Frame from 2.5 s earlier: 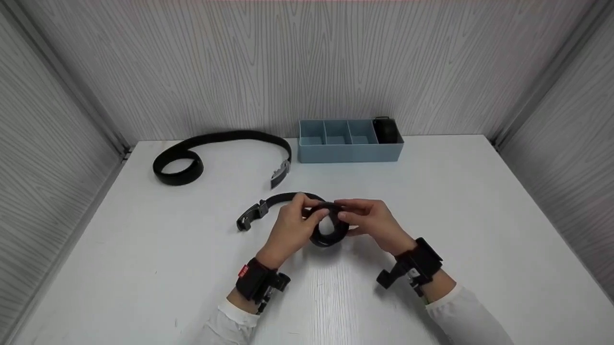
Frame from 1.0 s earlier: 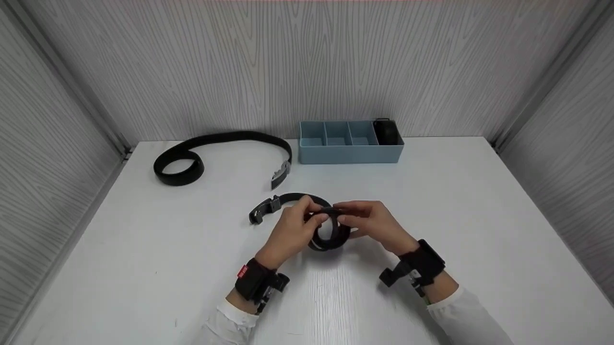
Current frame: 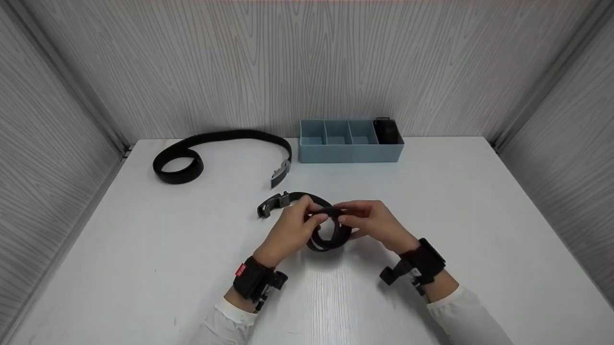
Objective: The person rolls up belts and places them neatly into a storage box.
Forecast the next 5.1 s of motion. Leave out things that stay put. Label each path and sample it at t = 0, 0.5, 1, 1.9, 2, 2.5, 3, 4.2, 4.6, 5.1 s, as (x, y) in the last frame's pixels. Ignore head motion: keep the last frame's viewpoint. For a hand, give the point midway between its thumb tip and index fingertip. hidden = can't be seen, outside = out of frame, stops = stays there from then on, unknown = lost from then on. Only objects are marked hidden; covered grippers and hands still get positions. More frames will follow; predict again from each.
black belt with dark buckle: (325, 212) (325, 207) (325, 211) (326, 208) (326, 208) (325, 203) (328, 206) (329, 200) (330, 207) (332, 198)
right hand: (333, 208) (335, 200) (333, 206) (334, 204) (334, 203) (335, 200) (334, 203) (338, 195) (336, 203) (341, 195)

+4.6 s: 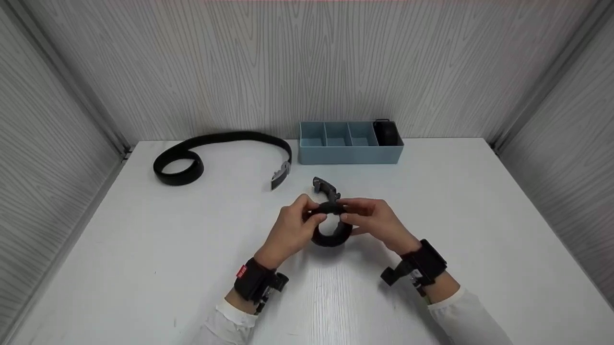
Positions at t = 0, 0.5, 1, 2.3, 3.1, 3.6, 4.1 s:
black belt with dark buckle: (329, 209) (331, 200) (331, 214) (334, 237) (334, 247) (332, 238) (332, 250)

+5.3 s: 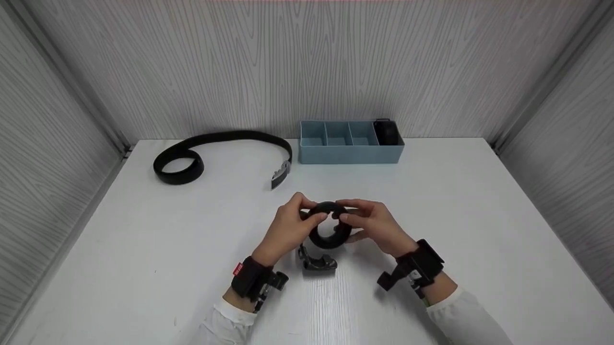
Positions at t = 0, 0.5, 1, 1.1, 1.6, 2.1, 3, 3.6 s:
black belt with dark buckle: (328, 240) (329, 253) (331, 230) (330, 231) (332, 237) (334, 216) (334, 222) (336, 227)
left hand: (318, 207) (324, 219) (315, 206) (315, 207) (323, 214) (315, 202) (322, 205) (326, 206)
right hand: (335, 206) (329, 216) (338, 199) (338, 200) (334, 209) (344, 192) (337, 204) (337, 211)

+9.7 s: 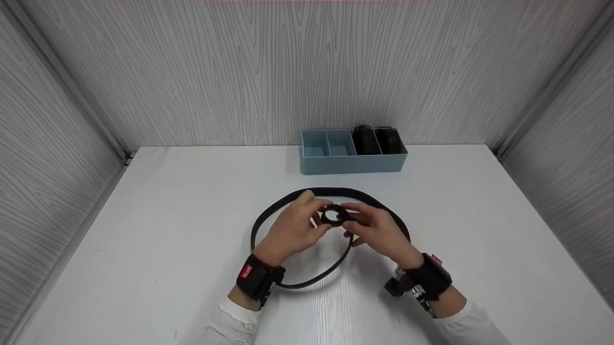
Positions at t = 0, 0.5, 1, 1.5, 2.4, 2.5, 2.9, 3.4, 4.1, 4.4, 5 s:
black belt with silver buckle: (332, 209) (332, 208) (333, 211) (336, 212) (334, 214) (334, 215) (330, 210) (335, 224) (329, 211) stops
left hand: (327, 211) (325, 213) (326, 224) (325, 225) (331, 221) (332, 221) (328, 216) (330, 229) (325, 217) (328, 221) (327, 222)

